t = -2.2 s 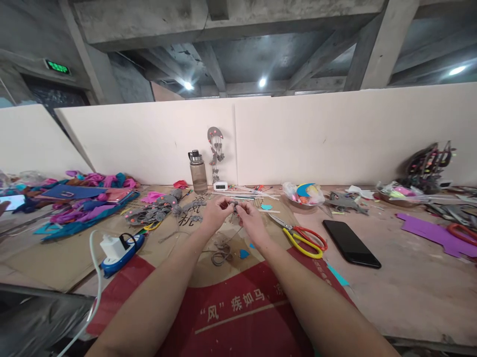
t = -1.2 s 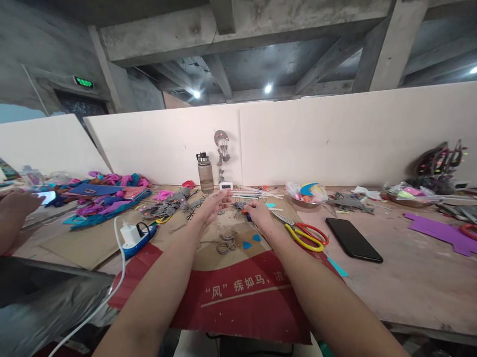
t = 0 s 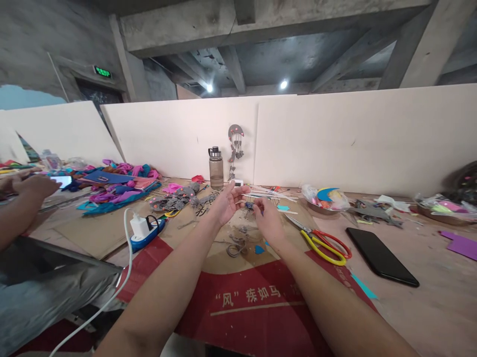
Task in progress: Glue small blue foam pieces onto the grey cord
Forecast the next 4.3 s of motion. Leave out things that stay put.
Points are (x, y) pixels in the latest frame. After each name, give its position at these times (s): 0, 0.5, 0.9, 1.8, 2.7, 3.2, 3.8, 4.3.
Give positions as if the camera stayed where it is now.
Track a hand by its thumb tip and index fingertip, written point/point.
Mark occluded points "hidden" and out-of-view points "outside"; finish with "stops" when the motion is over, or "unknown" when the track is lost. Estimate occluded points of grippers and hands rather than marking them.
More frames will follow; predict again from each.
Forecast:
left hand: (234, 179)/(248, 189) (248, 185)/(266, 195) (248, 187)/(266, 196) (259, 198)/(252, 200) (250, 188)/(253, 195) (261, 199)/(254, 205) (257, 197)/(253, 197) (258, 201)/(256, 198)
right hand: (255, 206)/(253, 204) (267, 193)/(261, 192) (267, 191)/(261, 193) (255, 198)/(259, 192) (258, 194)/(252, 194) (255, 198)/(256, 190) (258, 196)/(254, 197) (260, 196)/(261, 204)

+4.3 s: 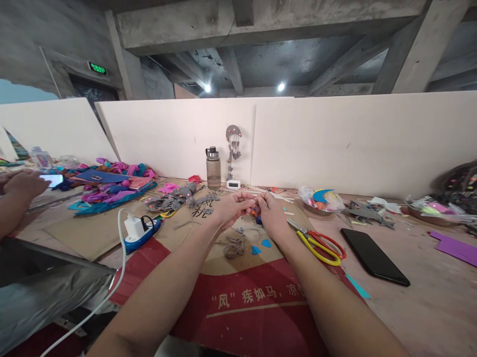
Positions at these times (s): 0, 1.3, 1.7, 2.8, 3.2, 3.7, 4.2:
right hand: (257, 196)/(258, 205) (252, 198)/(249, 199) (253, 199)/(252, 202) (254, 200)/(258, 195) (262, 192)/(258, 195) (255, 197)/(253, 193) (252, 203)/(249, 207)

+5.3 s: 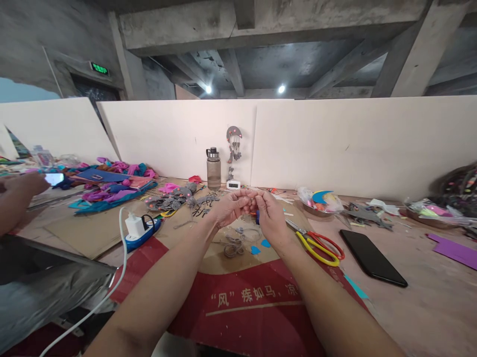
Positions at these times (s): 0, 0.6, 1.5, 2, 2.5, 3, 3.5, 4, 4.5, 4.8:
small grey foam piece on a cord: hidden hidden hidden (240, 231) (243, 214) (246, 206) (247, 206) (251, 204) stops
left hand: (249, 199)/(254, 196) (249, 207)/(255, 196) (241, 199)/(237, 203) (240, 234)/(240, 230) (244, 220)/(244, 215) (246, 204)/(242, 204) (248, 202)/(245, 203) (251, 203)/(249, 207) (251, 202)/(249, 206) (248, 200)/(244, 204)
right hand: (256, 196)/(251, 199) (254, 198)/(253, 202) (263, 193)/(258, 207) (253, 209)/(250, 209) (248, 219)/(246, 220) (251, 209)/(250, 216) (254, 201)/(252, 209) (254, 202)/(255, 210) (253, 202)/(253, 209) (254, 203)/(253, 213)

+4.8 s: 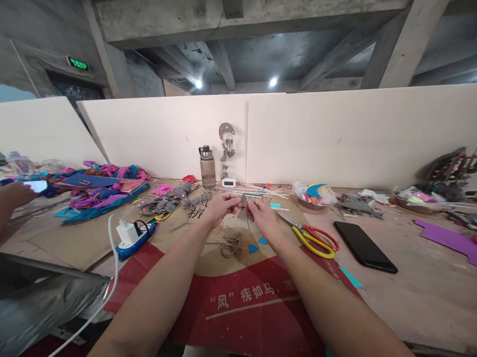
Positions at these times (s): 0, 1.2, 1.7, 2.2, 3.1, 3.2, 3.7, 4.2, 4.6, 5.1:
scissors with yellow and red handles: (305, 233) (305, 233) (287, 223) (265, 210) (274, 220) (275, 220) (275, 221) (274, 221) stops

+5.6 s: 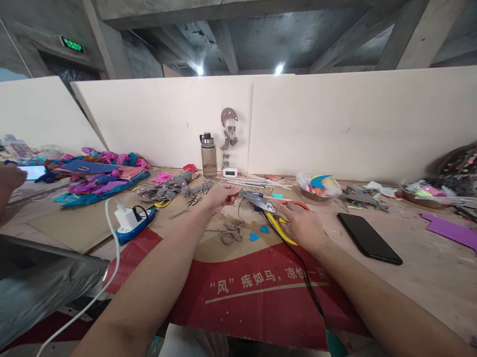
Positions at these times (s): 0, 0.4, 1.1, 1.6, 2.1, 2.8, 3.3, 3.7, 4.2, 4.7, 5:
scissors with yellow and red handles: (275, 211) (274, 212) (276, 212) (275, 211) (277, 211) (282, 206) (296, 204) (298, 216) (310, 222) stops
small grey foam piece on a cord: (242, 194) (242, 193) (243, 193) (242, 195) (242, 193) (238, 195) (243, 219) (251, 197) (254, 189) (257, 194) (259, 195)
left hand: (243, 189)/(238, 194) (243, 187)/(238, 193) (245, 188)/(239, 195) (244, 188)/(239, 193) (243, 188)/(238, 192) (240, 183)/(239, 185) (249, 220)/(243, 217) (251, 198)/(248, 202) (252, 187)/(250, 193) (257, 191)/(257, 194) (259, 194)/(259, 198)
right hand: (281, 217)/(273, 202) (279, 220)/(272, 203) (282, 217)/(273, 202) (278, 217)/(273, 203) (284, 216)/(276, 202) (287, 210)/(280, 199) (299, 208)/(297, 200) (302, 221)/(298, 219) (263, 189)/(261, 188) (262, 193)/(261, 195) (262, 196)/(263, 199)

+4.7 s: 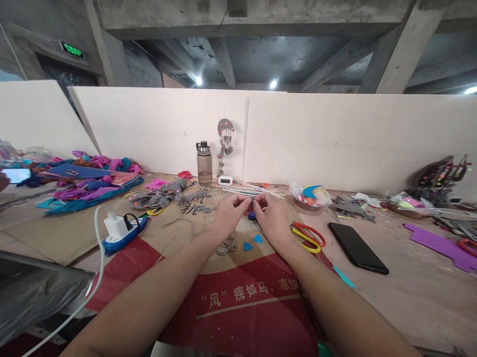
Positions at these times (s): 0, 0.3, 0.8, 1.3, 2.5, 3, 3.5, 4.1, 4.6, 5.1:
scissors with yellow and red handles: (300, 232) (300, 232) (300, 232) (300, 232) (299, 230) (260, 208) (277, 202) (281, 203) (273, 207) (264, 216)
small grey foam piece on a cord: (251, 203) (253, 204) (252, 204) (244, 195) (233, 184) (239, 190) (256, 207) (262, 213) (247, 199) (242, 195)
left hand: (251, 200)/(251, 204) (253, 203)/(253, 207) (254, 200)/(251, 206) (244, 192)/(239, 196) (233, 183)/(229, 189) (238, 189)/(234, 191) (256, 204)/(252, 209) (262, 212)/(258, 212) (248, 195)/(243, 199) (246, 195)/(241, 198)
right hand: (256, 202)/(255, 204) (256, 205)/(257, 208) (257, 205)/(259, 207) (265, 203)/(261, 201) (302, 237)/(302, 229) (256, 213)/(256, 199) (262, 208)/(270, 201) (265, 210)/(271, 202) (261, 211)/(264, 201) (255, 221)/(258, 209)

